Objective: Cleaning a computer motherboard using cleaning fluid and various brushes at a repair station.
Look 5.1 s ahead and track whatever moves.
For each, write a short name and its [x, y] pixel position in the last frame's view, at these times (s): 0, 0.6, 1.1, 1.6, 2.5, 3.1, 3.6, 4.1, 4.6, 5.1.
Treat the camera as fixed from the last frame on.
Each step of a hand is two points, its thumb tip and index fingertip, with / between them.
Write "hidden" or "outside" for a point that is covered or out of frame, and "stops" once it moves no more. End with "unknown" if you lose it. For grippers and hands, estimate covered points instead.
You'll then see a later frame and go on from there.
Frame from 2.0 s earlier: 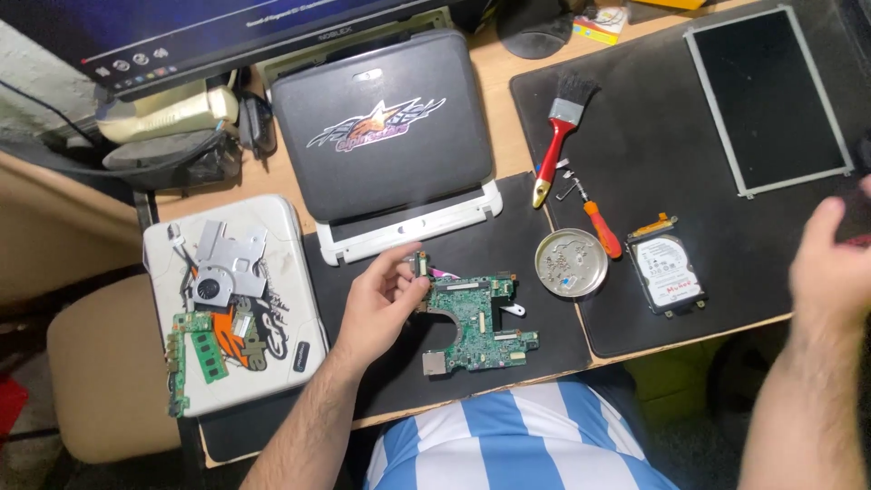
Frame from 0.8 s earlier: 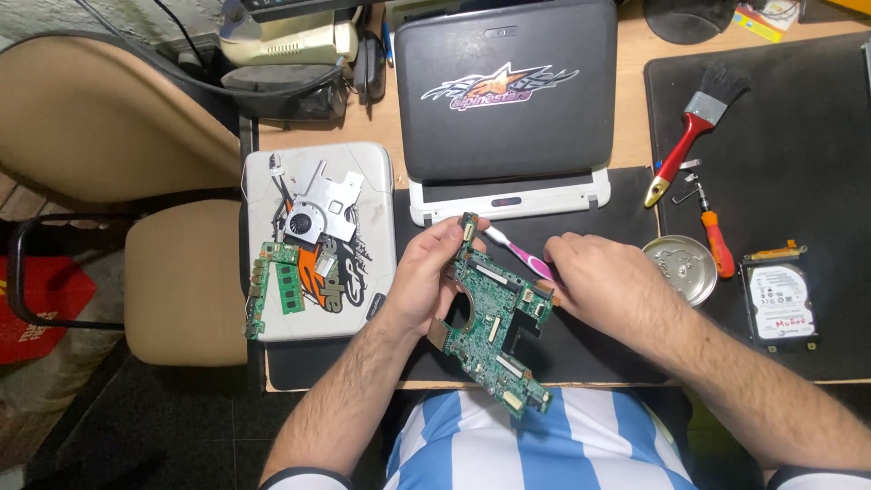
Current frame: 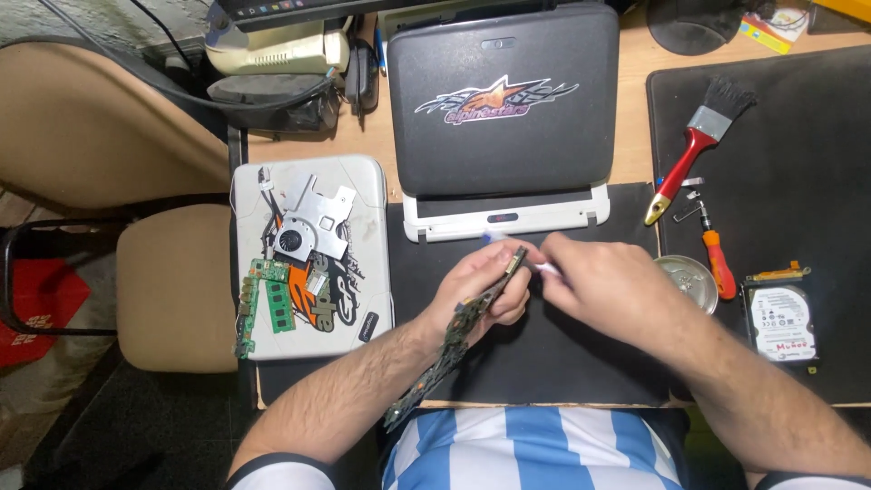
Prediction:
green laptop motherboard: [460, 333] [528, 357] [549, 377] [556, 377] [551, 380] [549, 370] stops
pink and white toothbrush: [542, 268] [590, 220] [618, 218] [617, 216] [615, 220] [655, 208] [635, 203] [625, 203] [619, 207] [608, 216]
left hand: [507, 252]/[542, 253] [505, 257]/[527, 291] [523, 286]/[537, 296] [533, 310]/[555, 270] [528, 311]/[553, 261] [528, 301]/[549, 252] [528, 301]/[549, 250] [527, 302]/[548, 250] [526, 301]/[546, 248] [525, 300]/[542, 245]
right hand: [544, 274]/[556, 265] [613, 232]/[635, 212] [614, 219]/[644, 190] [604, 215]/[634, 190] [608, 225]/[639, 193] [650, 202]/[685, 174] [620, 203]/[653, 175] [613, 202]/[642, 176] [609, 202]/[637, 177] [602, 205]/[628, 184]

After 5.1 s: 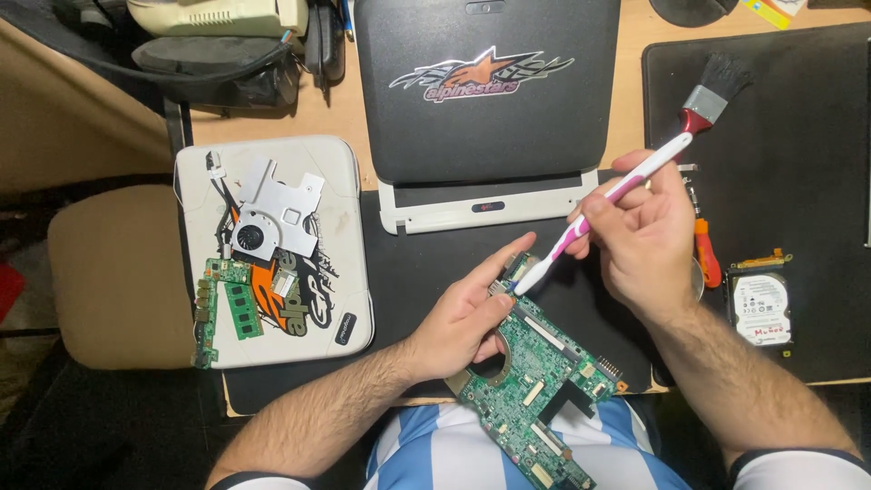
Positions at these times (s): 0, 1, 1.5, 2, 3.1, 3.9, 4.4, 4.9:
green laptop motherboard: [533, 372] [530, 370] [527, 370] [523, 368] [506, 363] [511, 361] [506, 360] [525, 360]
pink and white toothbrush: [602, 208] [627, 210] [627, 200] [634, 186] [477, 233] stops
red-handled paintbrush: [698, 118] [698, 118] [698, 118] [698, 118] [694, 120] [786, 129] [654, 164] [634, 283]
left hand: [510, 296]/[528, 235] [510, 293]/[525, 234] [503, 296]/[523, 235] [501, 297]/[523, 240] [486, 290]/[509, 236] [495, 283]/[520, 238] [490, 283]/[514, 236] [497, 280]/[520, 235]
right hand: [592, 193]/[620, 170] [583, 202]/[609, 176] [589, 196]/[616, 160] [620, 174]/[664, 128] [641, 183]/[667, 161] [851, 131]/[851, 122] [629, 184]/[644, 181] [573, 294]/[583, 273]

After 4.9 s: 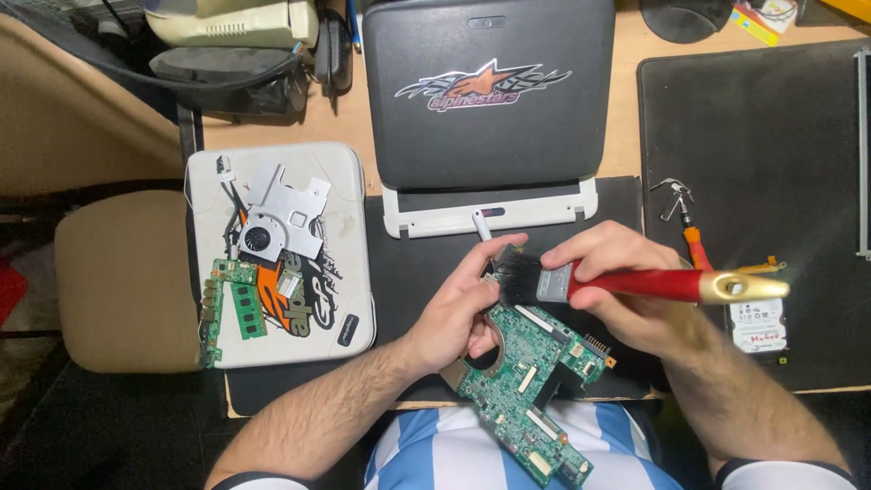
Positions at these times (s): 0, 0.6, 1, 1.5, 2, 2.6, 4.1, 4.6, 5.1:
green laptop motherboard: [527, 362] [526, 362] [528, 350] [531, 361] [533, 350] [531, 343] [537, 345] [534, 343] [530, 335]
red-handled paintbrush: [633, 283] [664, 279] [655, 287] [630, 270] [644, 278] [643, 260] [654, 263] [621, 292] [622, 296]
left hand: [500, 283]/[522, 240] [501, 284]/[518, 234] [498, 279]/[512, 225] [504, 284]/[519, 234] [497, 283]/[511, 225] [491, 277]/[504, 220] [511, 305]/[511, 224] [513, 310]/[511, 227] [523, 319]/[512, 232]
right hand: [574, 294]/[584, 274] [598, 282]/[599, 267] [585, 298]/[588, 276] [564, 278]/[576, 262] [573, 285]/[584, 269] [566, 264]/[578, 256] [583, 273]/[594, 257] [556, 300]/[568, 281] [556, 307]/[569, 295]

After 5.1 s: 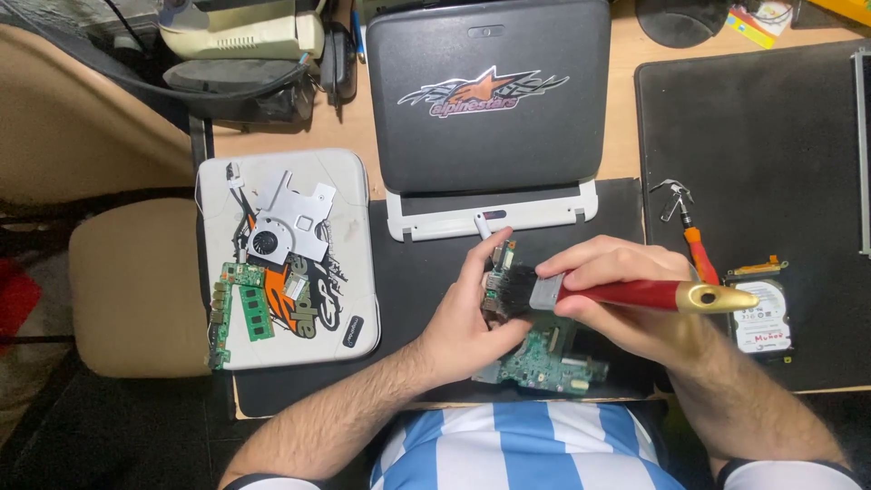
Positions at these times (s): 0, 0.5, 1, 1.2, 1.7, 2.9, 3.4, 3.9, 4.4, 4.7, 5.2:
red-handled paintbrush: [619, 294] [618, 298] [610, 277] [604, 311] [603, 305] [588, 271] [627, 260] [600, 296] [623, 266] [617, 265] [708, 202]
left hand: [523, 319]/[512, 234] [523, 315]/[528, 241] [526, 310]/[526, 268] [528, 320]/[525, 266] [526, 318]/[511, 238] [528, 316]/[508, 230] [527, 316]/[506, 230] [525, 314]/[505, 230] [530, 321]/[511, 230] [530, 319]/[513, 230] [528, 317]/[521, 240]
right hand: [554, 306]/[567, 293] [557, 310]/[563, 295] [554, 277]/[562, 265] [541, 316]/[548, 306] [542, 308]/[549, 297] [537, 269]/[544, 262] [562, 252]/[575, 249] [537, 292]/[551, 283] [563, 261]/[576, 254] [559, 264]/[573, 258] [656, 185]/[699, 184]

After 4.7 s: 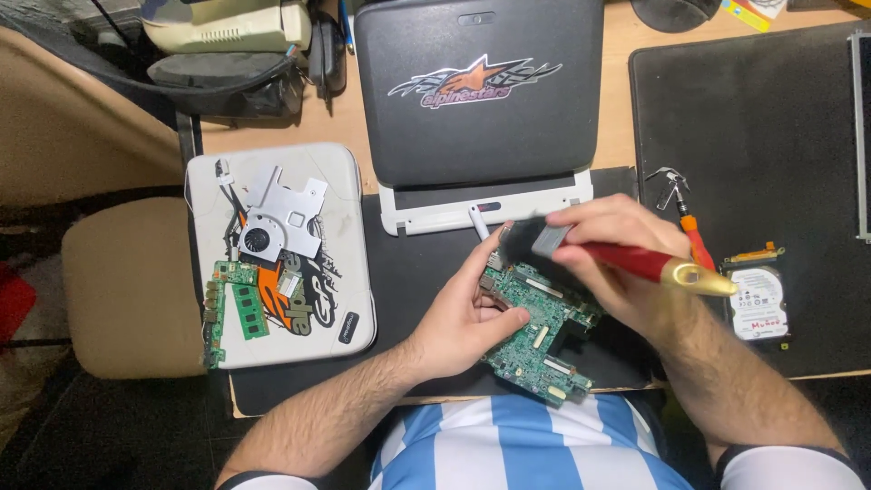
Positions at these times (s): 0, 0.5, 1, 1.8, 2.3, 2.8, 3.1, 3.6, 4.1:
green laptop motherboard: [533, 323] [535, 323] [520, 295] [498, 283] [488, 275] [469, 281] [476, 286] [487, 297] [470, 301]
pink and white toothbrush: [480, 226] [480, 226] [480, 226] [480, 226] [480, 226] [521, 285] [532, 279] [569, 233] [527, 266]
red-handled paintbrush: [612, 256] [700, 189] [608, 167] [610, 176] stops
left hand: [527, 312]/[507, 223] [524, 310]/[516, 233] [495, 265]/[491, 241] [484, 280]/[483, 255] [534, 311]/[491, 252] [503, 314]/[482, 264] [506, 329]/[487, 272] [522, 339]/[502, 283] [511, 351]/[484, 285]
right hand: [554, 256]/[567, 249] [651, 174]/[694, 171] [604, 204]/[592, 184] [519, 306]/[518, 300] [500, 307]/[507, 302] [508, 289]/[523, 274] [518, 274]/[529, 263] [561, 257]/[550, 239] [531, 268]/[516, 261]

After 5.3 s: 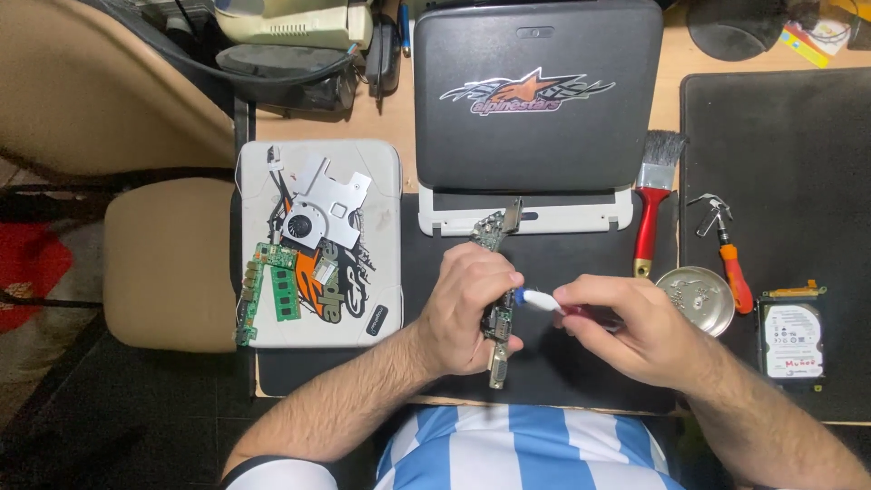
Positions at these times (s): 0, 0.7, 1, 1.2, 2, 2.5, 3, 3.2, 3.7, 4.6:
green laptop motherboard: [498, 297] [512, 298] [518, 298] stops
pink and white toothbrush: [565, 308] [570, 302] [567, 308] [563, 301] stops
left hand: [521, 354]/[518, 283] [519, 360]/[537, 281] [522, 354]/[525, 293] [524, 352]/[524, 290] [533, 349]/[531, 293] [534, 347]/[534, 293] stops
right hand: [566, 315]/[552, 296] [580, 309]/[549, 298] [580, 311]/[548, 308] [573, 304]/[540, 302] [579, 293]/[550, 293] [577, 295]/[546, 299] [573, 295]/[549, 293] [575, 294]/[550, 290] [572, 291]/[552, 286] [577, 286]/[549, 290]

